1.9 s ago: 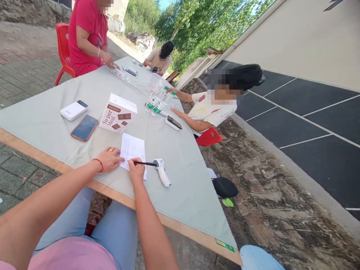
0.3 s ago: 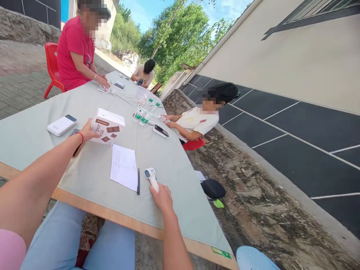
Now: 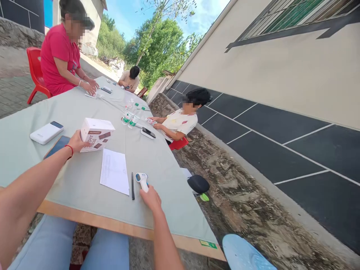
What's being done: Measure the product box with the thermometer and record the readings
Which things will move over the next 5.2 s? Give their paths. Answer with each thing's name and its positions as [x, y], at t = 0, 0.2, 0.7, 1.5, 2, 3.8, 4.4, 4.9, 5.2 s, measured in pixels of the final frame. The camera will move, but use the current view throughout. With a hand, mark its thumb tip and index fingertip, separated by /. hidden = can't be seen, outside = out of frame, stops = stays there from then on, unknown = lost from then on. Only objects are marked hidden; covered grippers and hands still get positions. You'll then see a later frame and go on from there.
white and brown Super Meal box: hidden [91, 133] [98, 163] [97, 163] [97, 163] [99, 122] [96, 130] stops
white and blue infrared thermometer: [143, 182] [142, 178] [113, 174] [108, 176] [107, 176] [149, 175] [145, 185] stops
black pen: [133, 186] [133, 186] [133, 186] [133, 186] [133, 186] [133, 186] [136, 169] [127, 177] [126, 177]
right hand: [142, 190]/[144, 187] [141, 182]/[141, 185] [112, 177]/[109, 183] [105, 178]/[102, 176] [104, 178]/[103, 178] [148, 180]/[151, 175] [134, 175]/[131, 169] [122, 169]/[118, 165] [116, 175]/[115, 175]

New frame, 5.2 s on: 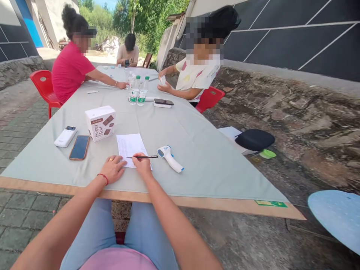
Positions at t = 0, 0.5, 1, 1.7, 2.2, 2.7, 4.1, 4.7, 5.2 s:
white and blue infrared thermometer: [170, 158] [170, 158] [170, 158] [170, 158] [170, 158] [170, 158] [170, 158] [170, 158] [164, 148]
left hand: [123, 168]/[126, 164] [124, 171]/[127, 166] [124, 171]/[127, 166] [124, 171]/[127, 166] [124, 171]/[127, 167] [124, 171]/[127, 166] [124, 171]/[127, 166] [94, 138]/[83, 133] [97, 130]/[89, 125]
right hand: [133, 158]/[133, 158] [133, 160]/[133, 161] [131, 161]/[130, 163] [131, 162]/[131, 164] [131, 162]/[131, 163] [133, 161]/[133, 163] [134, 161]/[133, 162] [153, 152]/[147, 144] [164, 154]/[162, 152]

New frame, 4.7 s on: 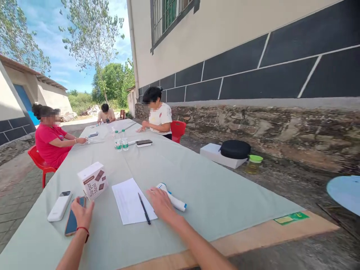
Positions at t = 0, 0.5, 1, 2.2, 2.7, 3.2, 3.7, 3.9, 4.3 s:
white and brown Super Meal box: [93, 181] [94, 179] [106, 216] [105, 218] [106, 220] [98, 184] [104, 178] [105, 182] [105, 182]
white and blue infrared thermometer: [171, 197] [164, 193] [128, 220] [120, 226] [121, 226] [152, 214] [165, 194] [169, 198] [173, 208]
left hand: [93, 200]/[82, 197] [96, 190]/[88, 186] [96, 220]/[97, 213] [105, 231]/[99, 216] [106, 230]/[99, 217] [98, 196]/[90, 192] [106, 199]/[99, 194] [124, 220]/[123, 212] [131, 230]/[128, 221]
right hand: [155, 200]/[147, 192] [167, 200]/[165, 197] [127, 221]/[129, 233] [117, 227]/[121, 239] [118, 227]/[121, 238] [145, 223]/[144, 227] [168, 204]/[168, 194] [172, 205]/[173, 198] [147, 210]/[146, 204]

